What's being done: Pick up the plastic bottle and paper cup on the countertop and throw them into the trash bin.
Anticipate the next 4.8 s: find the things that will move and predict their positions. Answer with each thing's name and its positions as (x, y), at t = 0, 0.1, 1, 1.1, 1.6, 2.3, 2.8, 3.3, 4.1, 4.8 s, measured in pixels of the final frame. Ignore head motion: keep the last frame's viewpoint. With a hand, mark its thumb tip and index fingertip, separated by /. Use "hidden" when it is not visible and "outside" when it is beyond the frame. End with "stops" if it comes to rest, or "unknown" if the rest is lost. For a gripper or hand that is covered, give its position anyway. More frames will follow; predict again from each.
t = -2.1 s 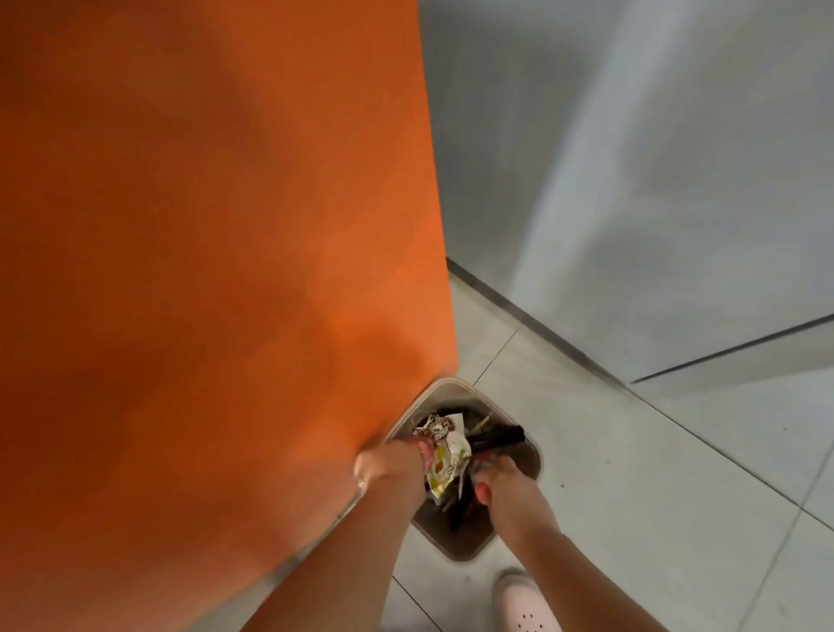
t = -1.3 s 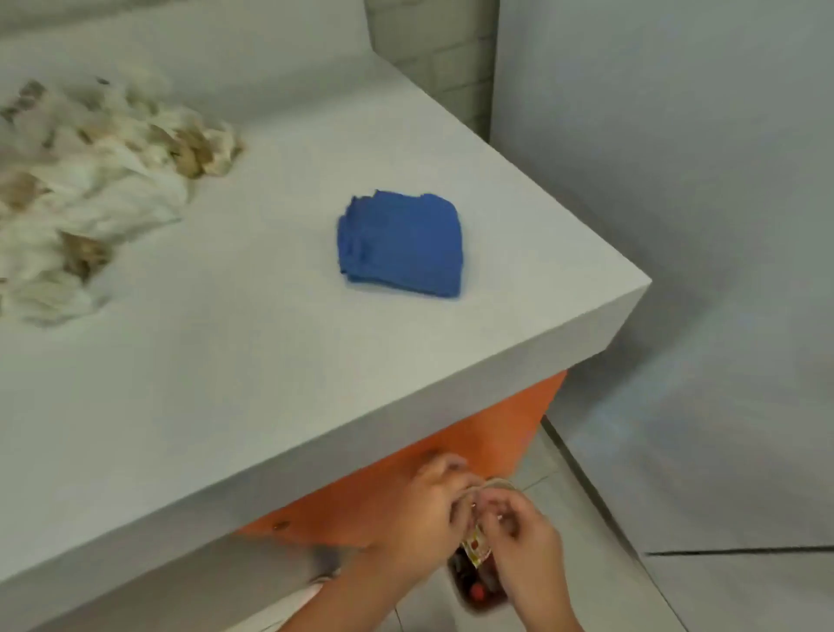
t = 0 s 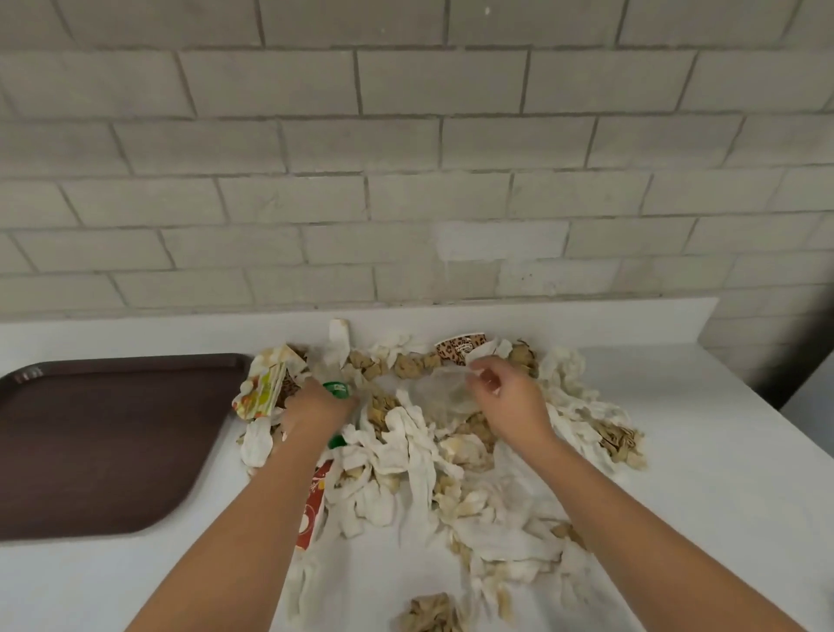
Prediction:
clear plastic bottle with green label: (335, 395) (334, 388) (324, 382) (317, 385) (203, 487) (177, 542) (341, 558) outside outside outside
crushed leopard-print paper cup: (460, 348) (454, 348) (534, 273) (544, 279) (283, 507) (285, 554) (463, 400) outside outside outside
flattened red paper cup: (313, 506) (313, 506) (313, 506) (313, 506) (313, 506) (400, 424) (479, 351) outside outside hidden
left hand: (365, 392)/(314, 390) (367, 387)/(324, 380) (358, 385)/(326, 363) (350, 388)/(319, 366) (254, 486)/(219, 481) (234, 527)/(195, 510) (396, 536)/(340, 459) outside outside outside
right hand: (471, 374)/(467, 366) (471, 339)/(470, 332) (537, 283)/(550, 280) (547, 289)/(555, 277) (278, 483)/(310, 493) (266, 549)/(276, 513) (465, 379)/(475, 383) outside outside outside

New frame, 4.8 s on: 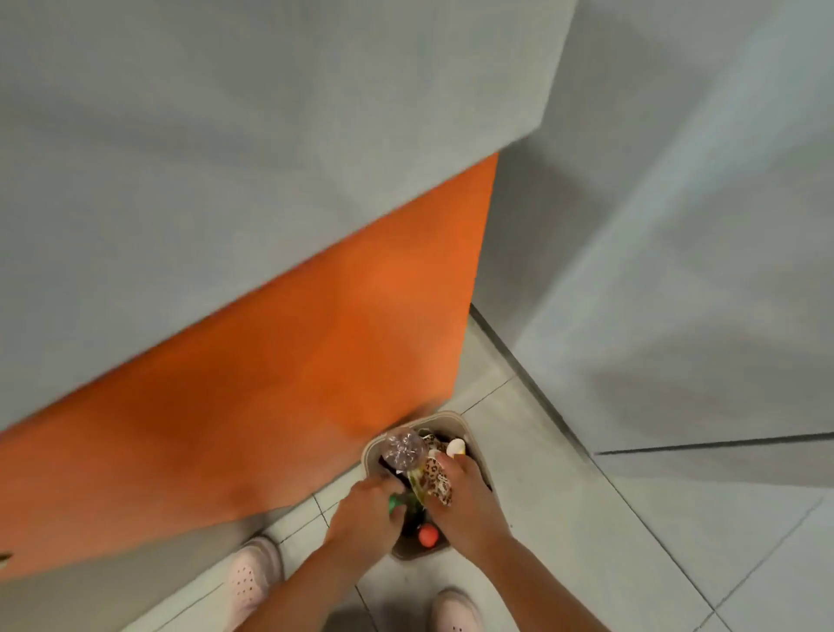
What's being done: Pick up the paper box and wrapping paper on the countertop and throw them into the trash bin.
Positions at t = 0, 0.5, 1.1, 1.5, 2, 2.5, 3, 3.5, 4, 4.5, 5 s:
clear plastic bottle with green label: (403, 469) (385, 485) stops

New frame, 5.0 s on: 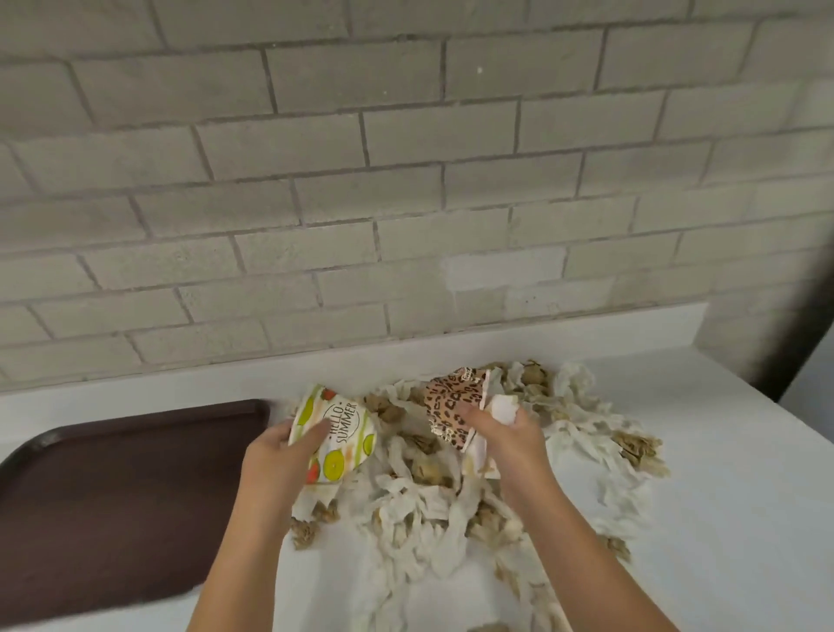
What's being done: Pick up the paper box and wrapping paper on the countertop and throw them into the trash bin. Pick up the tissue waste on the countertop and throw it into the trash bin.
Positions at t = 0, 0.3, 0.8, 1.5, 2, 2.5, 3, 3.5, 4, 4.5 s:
fruit-print Hello Summer paper cup: (334, 435) (533, 475) outside outside outside outside outside outside outside hidden
crushed leopard-print paper wrapper: (457, 405) (624, 430) outside outside outside outside outside hidden hidden hidden
small white paper box: (499, 420) (668, 474) outside outside outside outside hidden hidden hidden hidden
left hand: (331, 418)/(328, 422) (503, 447)/(501, 447) outside outside outside outside outside outside outside outside/(514, 613)
right hand: (460, 403)/(484, 407) (619, 436)/(615, 421) outside outside outside outside outside outside outside outside/(662, 582)

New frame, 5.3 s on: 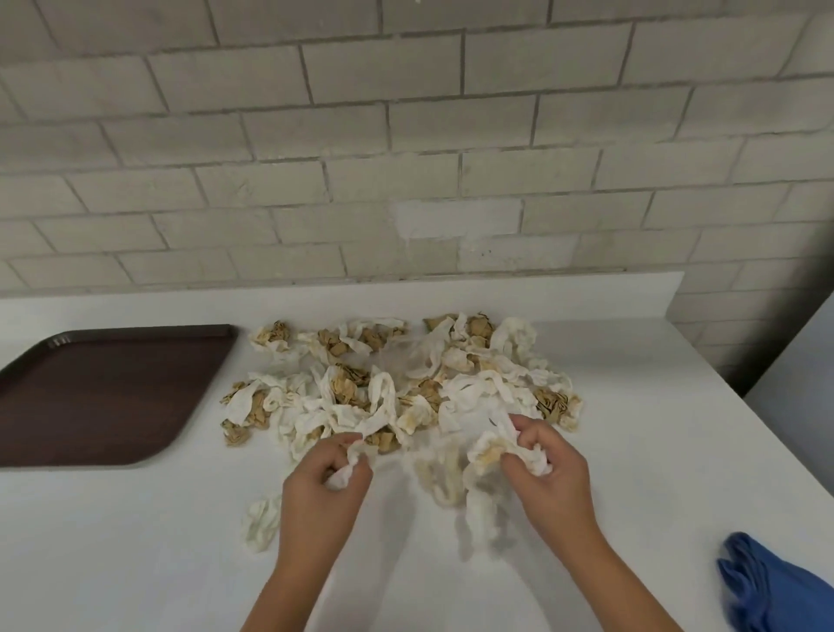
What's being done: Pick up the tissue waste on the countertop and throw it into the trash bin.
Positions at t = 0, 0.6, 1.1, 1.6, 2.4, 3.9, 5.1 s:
wad of brown paper and white tissue: (344, 466) (389, 344) (378, 329) (376, 319) (483, 516) (464, 465) (352, 376)
bunch of stained white and brown tissues: (502, 453) (456, 491) (492, 476) (518, 486) (556, 426) (573, 491) (577, 506)
left hand: (362, 463)/(348, 485) (411, 355)/(386, 350) (395, 325)/(378, 319) (377, 307)/(395, 310) (519, 532)/(504, 499) (489, 463)/(465, 457) (376, 315)/(352, 335)
right hand: (500, 462)/(522, 469) (425, 502)/(465, 493) (495, 450)/(492, 412) (520, 462)/(504, 441) (570, 426)/(561, 379) (549, 488)/(576, 471) (563, 504)/(584, 495)

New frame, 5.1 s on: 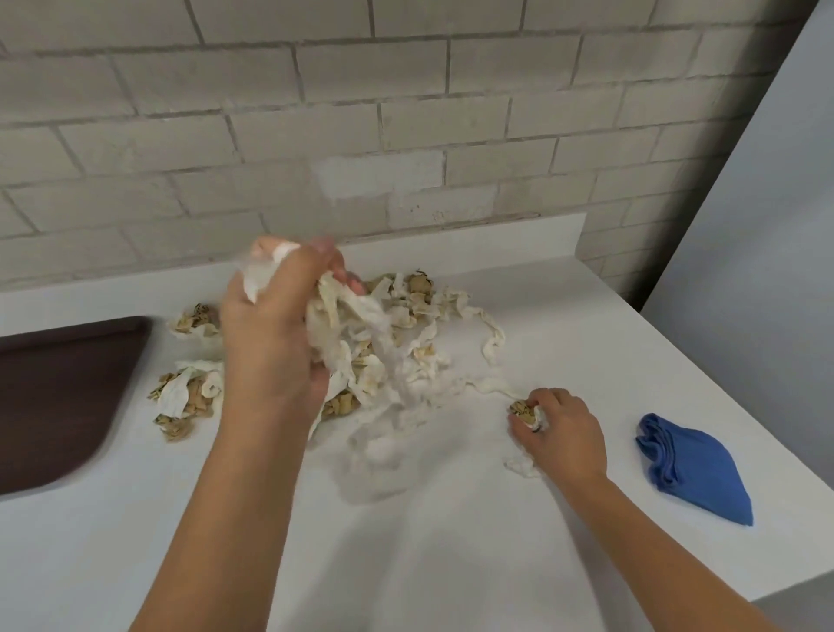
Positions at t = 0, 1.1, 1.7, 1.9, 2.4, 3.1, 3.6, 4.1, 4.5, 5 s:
wad of brown paper and white tissue: (326, 306) outside outside outside outside outside outside hidden hidden hidden
bunch of stained white and brown tissues: (526, 421) (770, 607) outside outside outside outside outside hidden hidden hidden
bunch of twisted white tissues: (270, 415) (270, 415) (270, 415) (270, 415) (270, 415) (270, 415) (270, 415) (270, 415) (270, 415) (265, 386)
left hand: (338, 248)/(320, 265) outside outside outside outside outside outside (586, 591)/(596, 580) (272, 470)/(233, 428) (250, 378)/(256, 357)
right hand: (515, 423)/(530, 412) (723, 584)/(749, 579) outside outside outside outside outside (639, 569)/(628, 567) (350, 449)/(349, 429) (399, 414)/(395, 407)

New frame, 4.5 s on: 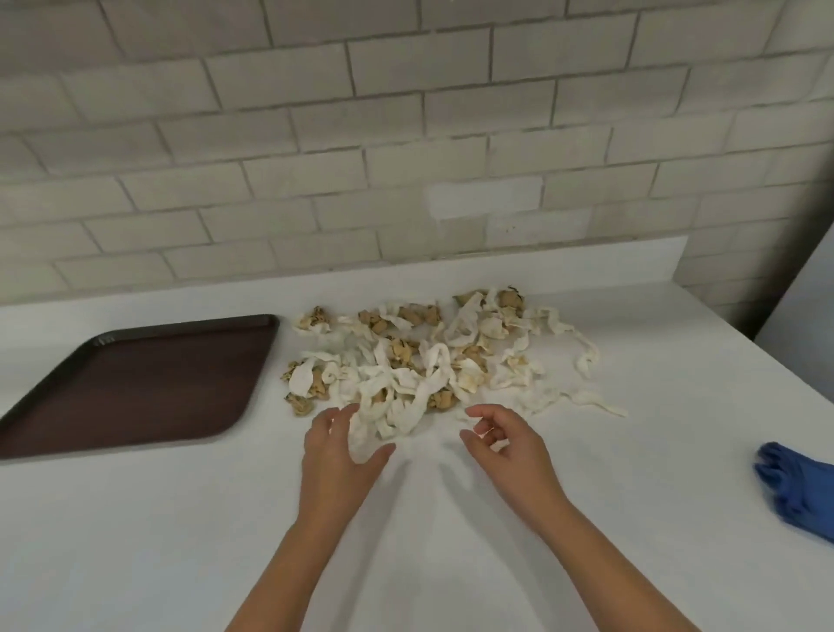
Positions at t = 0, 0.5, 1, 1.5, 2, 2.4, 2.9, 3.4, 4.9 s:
bunch of twisted white tissues: (374, 410) (381, 379) (369, 423) (338, 432) (322, 385) (389, 401) (300, 351) (344, 395) (414, 465)
bunch of white tissue strips and brown paper: (515, 401) (509, 419) (520, 427) (449, 387) (453, 326) (467, 381) (456, 445) (455, 465) (521, 366)
left hand: (392, 447)/(360, 408) (371, 369)/(376, 352) (391, 409)/(359, 425) (332, 425)/(347, 404) (345, 360)/(339, 373) (399, 403)/(388, 399) (333, 320)/(326, 335) (372, 383)/(358, 382) (415, 457)/(421, 457)
right hand: (464, 434)/(464, 417) (500, 416)/(494, 409) (486, 421)/(512, 402) (429, 389)/(435, 365) (443, 319)/(439, 313) (459, 377)/(457, 375) (430, 445)/(429, 389) (429, 501)/(438, 478) (507, 367)/(532, 340)

